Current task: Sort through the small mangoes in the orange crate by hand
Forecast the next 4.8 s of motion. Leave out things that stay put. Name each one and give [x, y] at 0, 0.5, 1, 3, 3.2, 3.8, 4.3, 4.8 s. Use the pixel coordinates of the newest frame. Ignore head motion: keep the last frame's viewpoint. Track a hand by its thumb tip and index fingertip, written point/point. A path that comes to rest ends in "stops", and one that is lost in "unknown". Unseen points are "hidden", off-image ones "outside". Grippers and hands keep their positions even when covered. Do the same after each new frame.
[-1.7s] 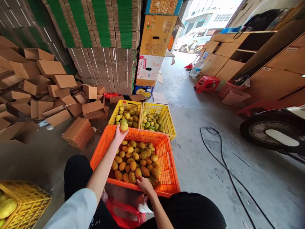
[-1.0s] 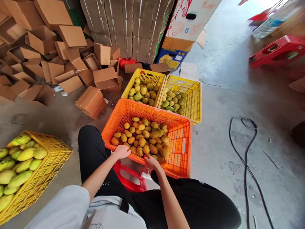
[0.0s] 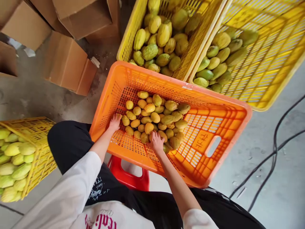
small yellow mango: hidden hidden hidden [124, 130] [124, 130] [130, 132] [134, 141] [123, 169]
wrinkled green mango: hidden hidden hidden hidden hidden [150, 133] [163, 158] [172, 176]
left hand: [119, 127]/[121, 115] [119, 123]/[120, 114] [129, 123]/[125, 121] [123, 134]/[124, 126] [123, 134]/[124, 124] [130, 139]/[129, 130] [137, 144]/[132, 134] [121, 176]/[121, 160]
right hand: [150, 141]/[151, 133] [149, 138]/[152, 132] [149, 132]/[149, 132] [148, 123]/[148, 124] [152, 124]/[150, 125] [150, 135]/[151, 127] [172, 164]/[167, 148] [181, 180]/[171, 163]

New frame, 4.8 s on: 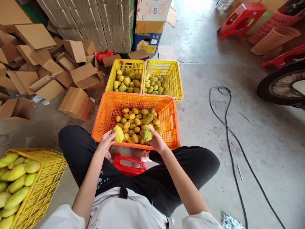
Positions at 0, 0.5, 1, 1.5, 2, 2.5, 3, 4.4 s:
small yellow mango: [118, 134] [116, 136] [119, 139] [116, 139] [115, 139] [116, 138] [122, 134] [121, 135]
wrinkled green mango: [147, 132] [145, 132] [141, 135] [142, 134] [144, 132] [145, 134] stops
left hand: [117, 133]/[117, 132] [113, 132]/[116, 131] [120, 136]/[120, 134] [114, 135]/[118, 135] [114, 135]/[117, 134] [119, 137]/[117, 134] [120, 130]/[124, 130] [122, 131]/[124, 131]
right hand: [149, 128]/[146, 127] [143, 129]/[146, 127] [143, 130]/[140, 130] [146, 128]/[143, 128] stops

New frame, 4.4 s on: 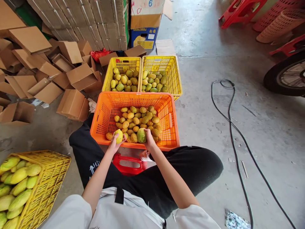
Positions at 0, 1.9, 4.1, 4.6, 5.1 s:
left hand: [119, 132]/[121, 132] [126, 134]/[120, 133] [119, 130]/[122, 132] [121, 133]/[120, 133] [118, 131]/[121, 132]

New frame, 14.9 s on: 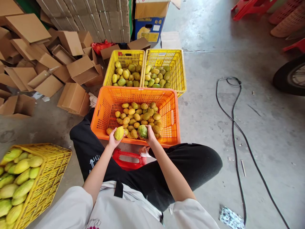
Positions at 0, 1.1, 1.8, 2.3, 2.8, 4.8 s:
right hand: [145, 123]/[143, 127] [146, 122]/[142, 126] [143, 122]/[142, 124] [145, 123]/[141, 125] [142, 123]/[140, 125] [139, 127]/[142, 127]

